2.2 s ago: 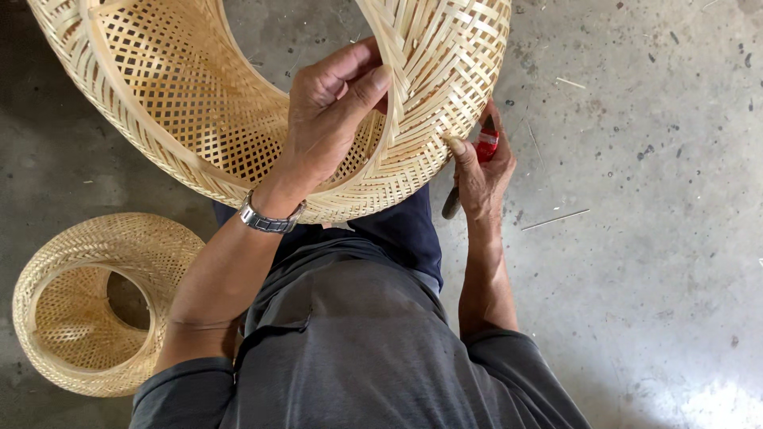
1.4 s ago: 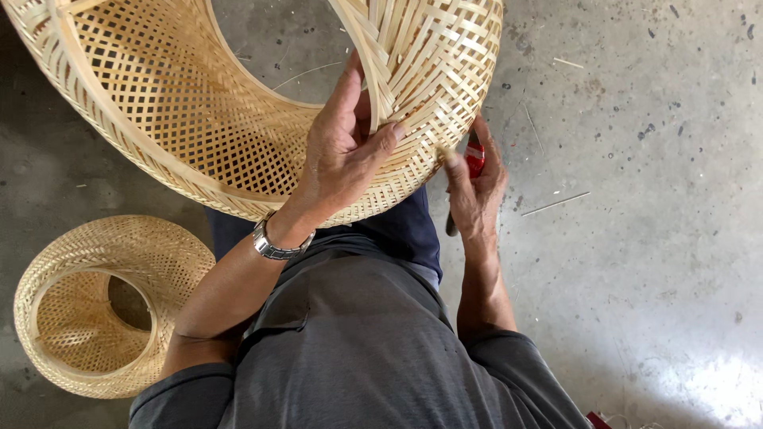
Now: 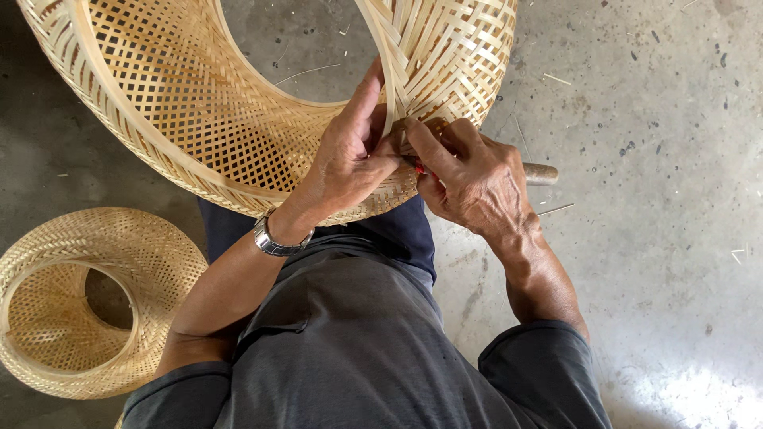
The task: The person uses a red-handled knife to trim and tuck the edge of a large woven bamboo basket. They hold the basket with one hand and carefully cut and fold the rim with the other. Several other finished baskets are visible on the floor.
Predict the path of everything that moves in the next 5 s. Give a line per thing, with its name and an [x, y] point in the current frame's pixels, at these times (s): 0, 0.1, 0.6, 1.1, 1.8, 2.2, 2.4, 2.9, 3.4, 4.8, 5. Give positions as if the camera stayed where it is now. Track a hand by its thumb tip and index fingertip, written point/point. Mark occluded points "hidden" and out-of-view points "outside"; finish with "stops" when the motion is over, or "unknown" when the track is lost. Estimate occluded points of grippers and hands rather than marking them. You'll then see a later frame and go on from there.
large woven bamboo basket: [265, 98] [266, 98] [266, 97] [266, 94] [267, 93] [266, 89] [261, 84] [255, 85] stops
red-handled knife: [467, 168] [468, 167] [468, 167] [463, 169] [481, 191] [459, 196] [449, 201] [441, 202] [435, 194] [433, 201] [437, 204]
left hand: [389, 147]/[386, 51] [391, 146]/[387, 53] [389, 151]/[387, 55] [404, 141]/[392, 56] [400, 127]/[398, 69] [403, 128]/[403, 97] [401, 131]/[398, 111] [396, 134]/[402, 106] [393, 132]/[400, 111] [406, 127]/[404, 115] [405, 128]/[402, 123]
right hand: [432, 163]/[411, 124] [434, 164]/[413, 126] [435, 165]/[416, 121] [435, 164]/[424, 132] [462, 167]/[474, 140] [435, 172]/[436, 168] [435, 175]/[435, 166] [421, 166]/[430, 167] [417, 162]/[426, 167] [425, 172]/[425, 152] [430, 175]/[427, 152]

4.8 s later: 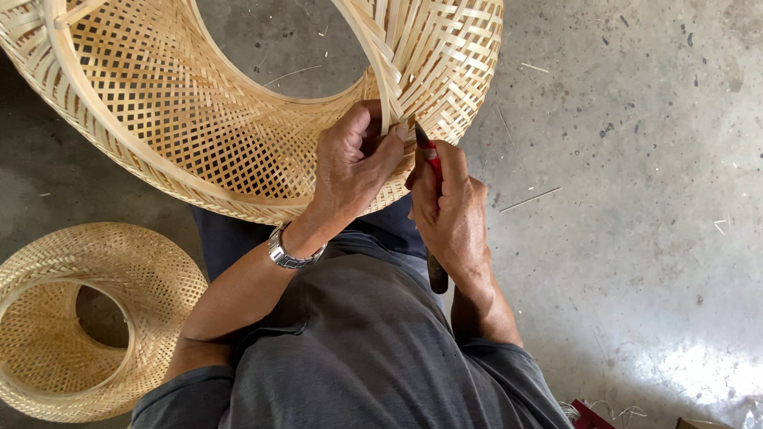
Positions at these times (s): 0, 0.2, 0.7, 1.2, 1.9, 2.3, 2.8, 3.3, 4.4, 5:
red-handled knife: [435, 200] [440, 202] [459, 198] [437, 206] [478, 188] [482, 180] [495, 185] [485, 186] [513, 166] [444, 186]
left hand: [404, 127]/[402, 115] [404, 129]/[400, 123] [402, 127]/[397, 130] [400, 126]/[392, 136] [399, 129]/[397, 132] [401, 129]/[401, 128] [401, 129]/[399, 126] [399, 133]/[401, 120] [400, 129]/[399, 104] [394, 127]/[404, 102]
right hand: [426, 172]/[425, 151] [431, 174]/[427, 152] [439, 169]/[437, 159] [431, 153]/[417, 168] [445, 160]/[454, 145] [441, 162]/[462, 128] [443, 154]/[467, 125] [426, 164]/[447, 129] [432, 142]/[441, 135] [418, 151]/[427, 129]

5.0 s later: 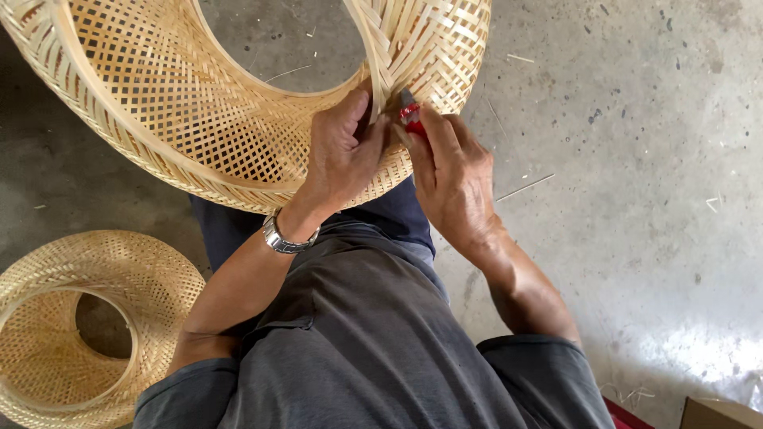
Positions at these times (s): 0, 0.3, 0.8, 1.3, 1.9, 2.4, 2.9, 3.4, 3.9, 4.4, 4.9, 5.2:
large woven bamboo basket: [241, 87] [235, 87] [238, 86] [240, 86] [235, 88] [237, 87] [238, 86] [242, 83] [261, 90] [264, 89] [267, 94] [267, 95]
red-handled knife: [439, 161] [424, 164] [418, 163] [419, 181] [427, 164] [428, 170] [427, 180] [428, 175] [451, 171] [474, 156] [486, 175] [468, 138]
left hand: [386, 108]/[395, 82] [387, 106]/[395, 79] [384, 126]/[395, 72] [385, 129]/[398, 72] [374, 137]/[394, 79] [377, 140]/[396, 82] [383, 137]/[394, 83] [382, 136]/[396, 86] [380, 125]/[393, 103] [389, 125]/[396, 100] [386, 122]/[387, 112] [383, 136]/[393, 111]
right hand: [411, 128]/[418, 106] [404, 136]/[412, 102] [401, 147]/[410, 110] [398, 144]/[399, 114] [414, 153]/[420, 107] [407, 158]/[420, 112] [404, 172]/[416, 128] [403, 167]/[415, 122] [414, 155]/[431, 110] [432, 143]/[432, 104] [425, 150]/[439, 116] [416, 134]/[407, 104]

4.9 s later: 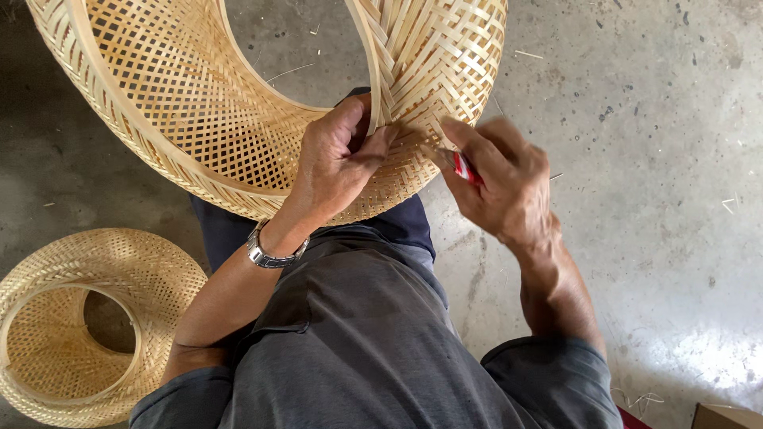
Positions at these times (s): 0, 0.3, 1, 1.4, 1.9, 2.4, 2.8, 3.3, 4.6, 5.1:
red-handled knife: [491, 185] [474, 146] [481, 146] [475, 151] [473, 151] [471, 154] [468, 182] [466, 172] [464, 185] [471, 167]
left hand: [389, 127]/[390, 117] [386, 141]/[396, 116] [385, 140]/[392, 125] [395, 139]/[394, 130] [390, 136]/[395, 129] [397, 136]/[391, 132] [393, 136]/[391, 126] [394, 135]/[396, 110] [393, 141]/[390, 75] [392, 142]/[391, 78]
right hand: [429, 157]/[444, 123] [420, 140]/[411, 110] [425, 140]/[412, 119] [428, 139]/[413, 120] [426, 145]/[411, 121] [421, 147]/[411, 125] [430, 161]/[432, 136] [421, 157]/[426, 126] [417, 172]/[432, 137] [420, 160]/[433, 137]

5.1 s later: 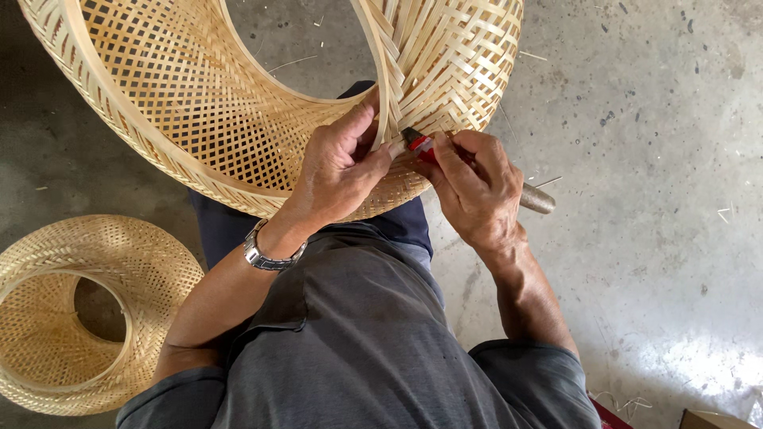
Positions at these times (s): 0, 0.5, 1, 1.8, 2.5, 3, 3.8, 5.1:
red-handled knife: [473, 170] [474, 170] [482, 174] [480, 183] [481, 185] [489, 190] [481, 155] [461, 169]
left hand: [395, 143]/[395, 77] [397, 145]/[396, 80] [394, 144]/[395, 81] [390, 145]/[390, 82] [390, 141]/[391, 82] [390, 140]/[391, 79] [384, 151]/[393, 93] [383, 146]/[390, 81]
right hand: [421, 162]/[436, 139] [425, 157]/[435, 142] [429, 161]/[439, 145] [417, 178]/[435, 146] [416, 177]/[432, 144] [422, 180]/[450, 133] [427, 149]/[424, 124] [409, 154]/[410, 128]

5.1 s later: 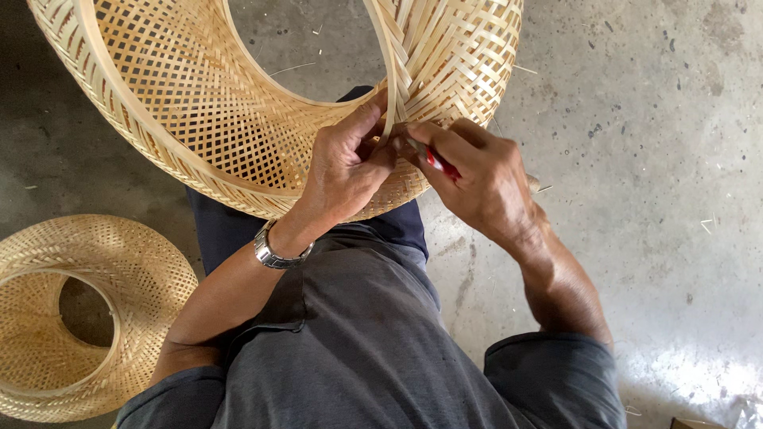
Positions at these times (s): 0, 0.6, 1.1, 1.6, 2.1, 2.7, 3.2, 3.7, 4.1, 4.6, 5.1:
large woven bamboo basket: [273, 95] [270, 90] [278, 89] [280, 89] [270, 91] [291, 90] [273, 91] [261, 91] [256, 92] [253, 94] [250, 92]
red-handled knife: [467, 169] [469, 184] [492, 163] [486, 177] [476, 190] [454, 220] [479, 195] [492, 194] [480, 195] [489, 195] [472, 188]
left hand: [390, 147]/[399, 82] [392, 140]/[402, 84] [415, 130]/[408, 111] [414, 110]/[422, 66] [403, 129]/[413, 82] [420, 137]/[421, 107] [413, 145]/[415, 113] [408, 146]/[412, 111] [407, 144]/[411, 114] [401, 147]/[408, 113] [399, 143]/[409, 121]
right hand: [416, 154]/[418, 129] [409, 180]/[414, 129] [463, 135]/[506, 85] [456, 149]/[502, 103] [472, 158]/[473, 131] [479, 185]/[454, 173] [439, 186]/[466, 152] [437, 175]/[461, 139] [428, 180]/[447, 142] [431, 179]/[441, 144] [427, 183]/[442, 151]

